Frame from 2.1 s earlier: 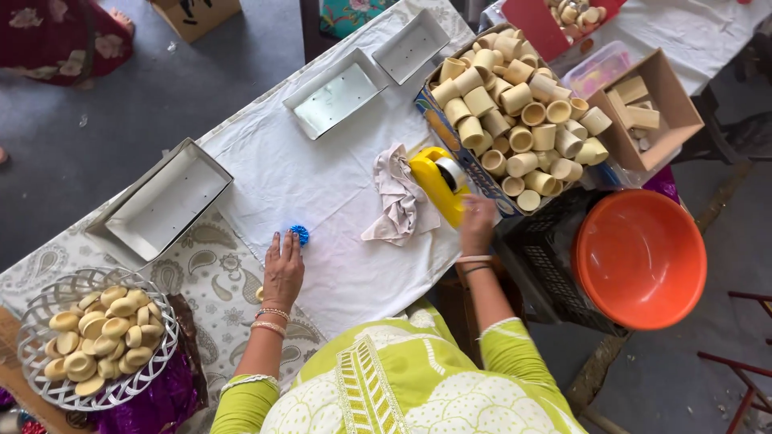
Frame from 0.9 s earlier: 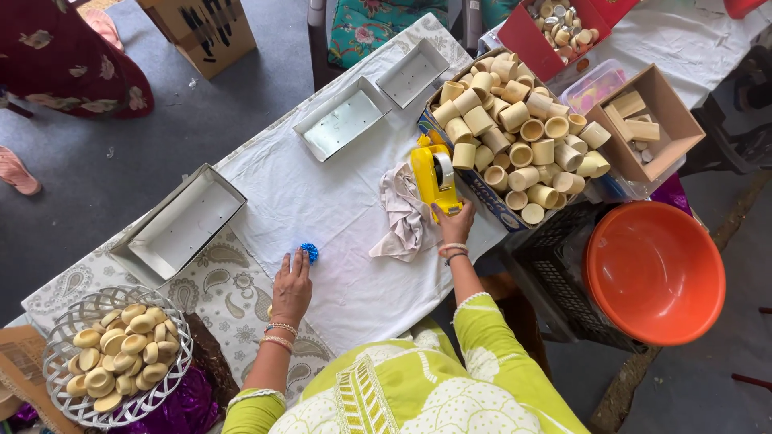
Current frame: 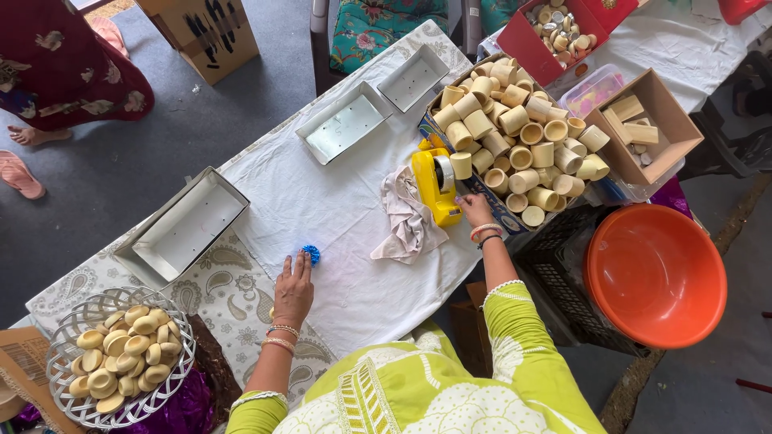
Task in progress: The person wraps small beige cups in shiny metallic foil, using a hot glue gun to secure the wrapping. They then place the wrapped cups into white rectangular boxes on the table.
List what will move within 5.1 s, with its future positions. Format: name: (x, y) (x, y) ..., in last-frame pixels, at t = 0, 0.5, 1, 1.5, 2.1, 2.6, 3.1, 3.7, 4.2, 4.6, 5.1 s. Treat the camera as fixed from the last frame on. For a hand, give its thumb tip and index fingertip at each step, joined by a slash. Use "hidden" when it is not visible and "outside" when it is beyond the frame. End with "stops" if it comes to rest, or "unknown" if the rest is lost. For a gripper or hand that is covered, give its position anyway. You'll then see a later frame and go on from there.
blue foil-wrapped cup: (311, 254) (313, 253) (312, 254) (310, 252) (309, 251) (307, 250) (304, 247) (307, 251) (297, 252) (306, 250) (299, 243)
left hand: (304, 279)/(306, 253) (304, 277)/(307, 252) (303, 277)/(306, 252) (303, 277)/(305, 252) (301, 277)/(304, 252) (304, 284)/(303, 253) (309, 287)/(304, 256) (312, 280)/(299, 249) (304, 258)/(286, 241) (291, 254)/(302, 250) (291, 259)/(289, 242)
right hand: (456, 197)/(460, 198) (457, 202)/(459, 203) (460, 209)/(463, 207) (470, 212)/(482, 203) (456, 232)/(468, 230) (319, 242)/(325, 233) (304, 250)/(304, 237) (309, 248)/(315, 240) (324, 243)/(317, 242) (308, 265)/(300, 236) (312, 257)/(303, 237)

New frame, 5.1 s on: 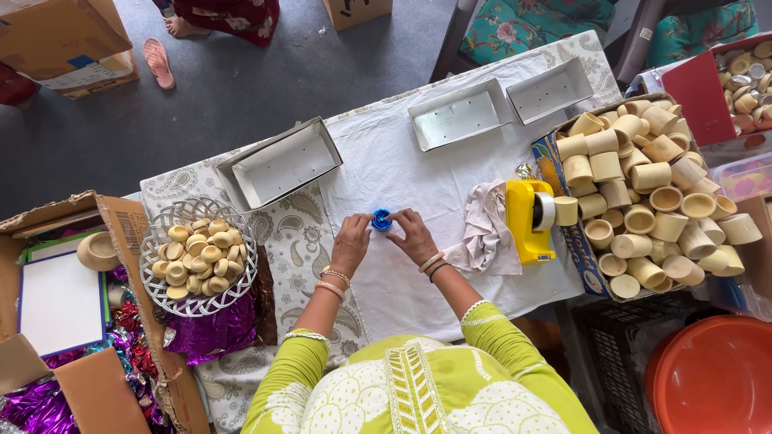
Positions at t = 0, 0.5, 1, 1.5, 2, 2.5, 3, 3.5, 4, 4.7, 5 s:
left hand: (369, 231)/(373, 215) (370, 224)/(375, 223) (374, 226)/(379, 212) (378, 232)/(383, 215) (377, 219)/(373, 209) (376, 213)/(374, 211) (376, 232)/(382, 219) (374, 226)/(383, 219) (382, 230)/(384, 218) (376, 233)/(385, 219) (377, 234)/(386, 221)
right hand: (388, 237)/(387, 215) (390, 228)/(384, 221) (392, 228)/(389, 220) (392, 212)/(390, 204) (389, 213)/(390, 210) (387, 212)/(389, 204) (390, 233)/(389, 222) (416, 234)/(415, 218) (548, 239)/(552, 237) (555, 250)/(571, 247) (549, 256)/(551, 257)

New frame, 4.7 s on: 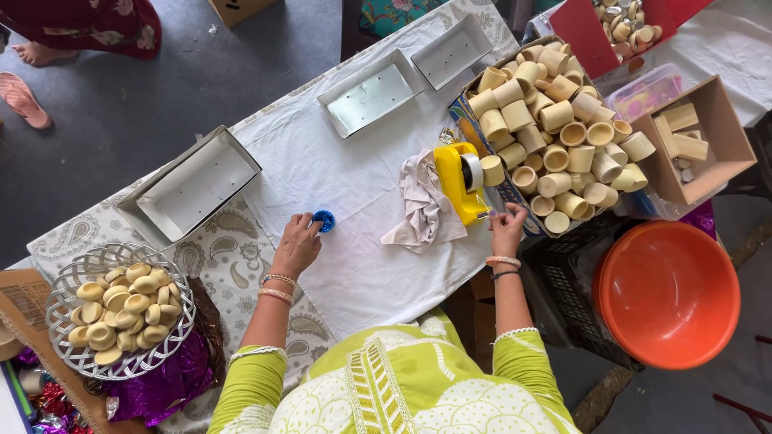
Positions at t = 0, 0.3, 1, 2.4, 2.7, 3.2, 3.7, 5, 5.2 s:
small beige lid: (272, 290) (272, 290) (272, 290) (272, 290) (272, 290) (272, 290) (272, 290) (323, 228) (324, 226)
left hand: (316, 239)/(322, 223) (317, 240)/(322, 225) (315, 243)/(322, 228) (315, 243)/(319, 229) (311, 245)/(318, 231) (311, 243)/(315, 222) (310, 254)/(316, 229) (329, 237)/(323, 218) (322, 230)/(321, 217)
right hand: (492, 211)/(506, 205) (489, 218)/(491, 219) (338, 223)/(340, 222) (328, 237)/(328, 233) (330, 237)/(325, 231) (338, 236)/(323, 224) (343, 234)/(324, 227) (336, 223)/(329, 215) (332, 223)/(328, 216)

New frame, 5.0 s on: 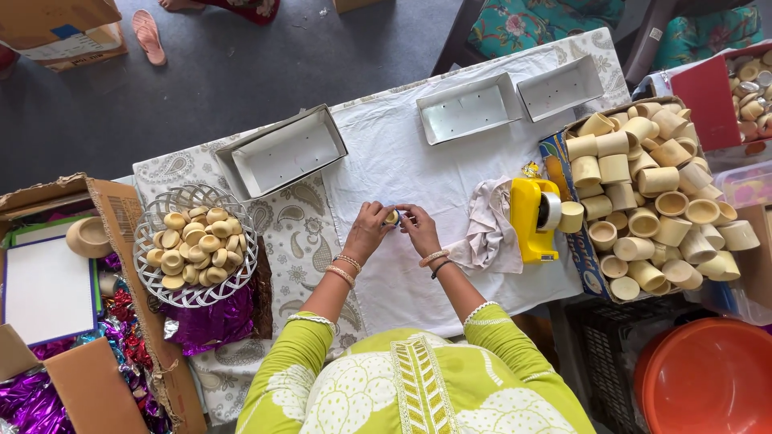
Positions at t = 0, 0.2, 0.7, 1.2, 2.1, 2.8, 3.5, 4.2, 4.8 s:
blue foil-wrapped cup: (394, 219) (392, 218) (394, 220) (394, 219) (400, 202) (441, 114) stops
small beige lid: (391, 217) (391, 216) hidden hidden (402, 199) (442, 111) stops
left hand: (392, 228)/(393, 208) (388, 219)/(391, 207) (390, 217)/(392, 214) (390, 215)/(392, 210) (362, 253)/(356, 230) (366, 254)/(360, 231) (384, 206)/(384, 196) (436, 152)/(432, 141) (436, 153)/(432, 136)
right hand: (401, 216)/(396, 207) (397, 215)/(395, 208) (395, 217)/(395, 210) (395, 217)/(396, 209) (396, 214)/(400, 188) (442, 130)/(443, 100) (518, 124)/(530, 107) (531, 114)/(534, 109) (522, 115)/(530, 114)

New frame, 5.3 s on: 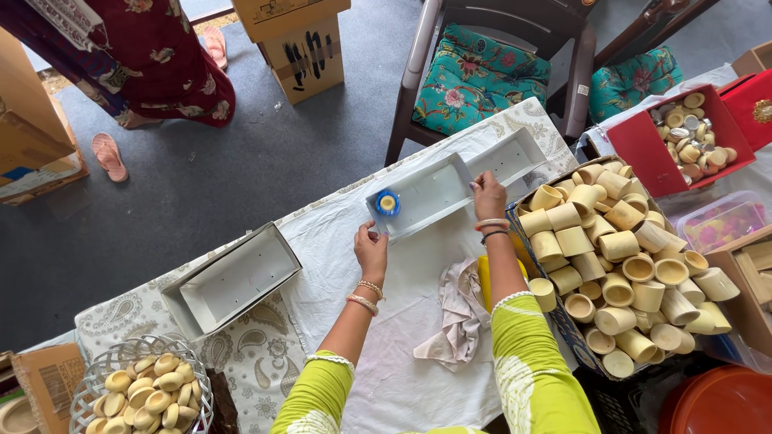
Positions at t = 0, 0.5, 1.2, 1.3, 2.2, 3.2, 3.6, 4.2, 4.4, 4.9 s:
white rectangular box: (421, 197) (371, 202) (330, 236) (333, 237) (338, 234) (337, 234) (334, 242) stops
white rectangular box: hidden (407, 233) (407, 233) (407, 233) (432, 201) (436, 189) (432, 195) stops
left hand: (384, 234)/(374, 223) (289, 286)/(280, 274) (265, 315)/(269, 303) (271, 313)/(272, 299) (348, 279)/(354, 263) (346, 268)/(354, 254) (346, 290)/(356, 271) (350, 425)/(358, 410) (348, 418)/(353, 411) (342, 420)/(346, 409)
right hand: (473, 182)/(478, 180) (424, 188)/(431, 186) (381, 223)/(387, 222) (386, 227)/(390, 224) (480, 189)/(484, 184) (480, 170)/(487, 174) (459, 210)/(471, 194) (555, 323)/(554, 316) (579, 271)/(582, 263) (565, 238)/(588, 230)

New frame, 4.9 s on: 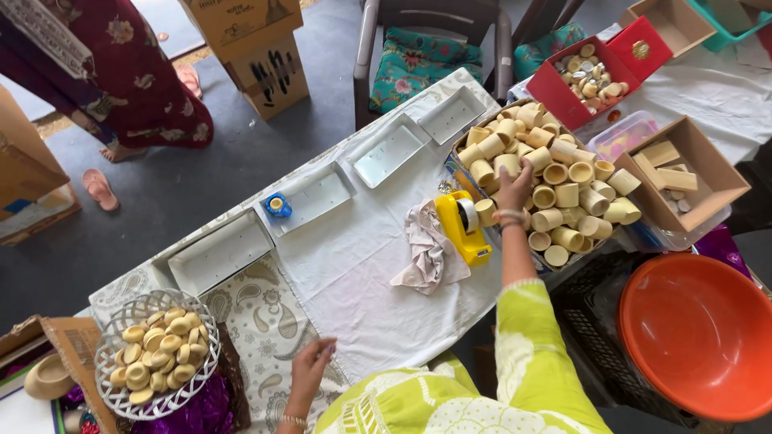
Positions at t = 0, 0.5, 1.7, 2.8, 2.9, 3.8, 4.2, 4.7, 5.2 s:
pale pink cloth: (428, 248) (435, 245) (331, 304) (354, 330) (355, 331) (374, 292) (368, 299) (342, 308) (313, 326)
small beige cup: (508, 166) (355, 293) (299, 304) (322, 291) (319, 292) (317, 291) (316, 290) (316, 290) hidden
left hand: (329, 351)/(333, 342) (357, 289)/(350, 278) (279, 292)/(295, 293) (328, 299)/(313, 279) (329, 302)/(311, 279) (326, 306)/(306, 281) (188, 337)/(185, 331) (203, 332)/(189, 328) (277, 315)/(280, 300)
right hand: (502, 166)/(521, 157) (391, 270)/(399, 249) (332, 280)/(317, 286) (340, 273)/(328, 280) (342, 273)/(334, 282) (383, 253)/(376, 249) (371, 263)/(363, 257) (342, 274)/(333, 272) (314, 294)/(302, 293)

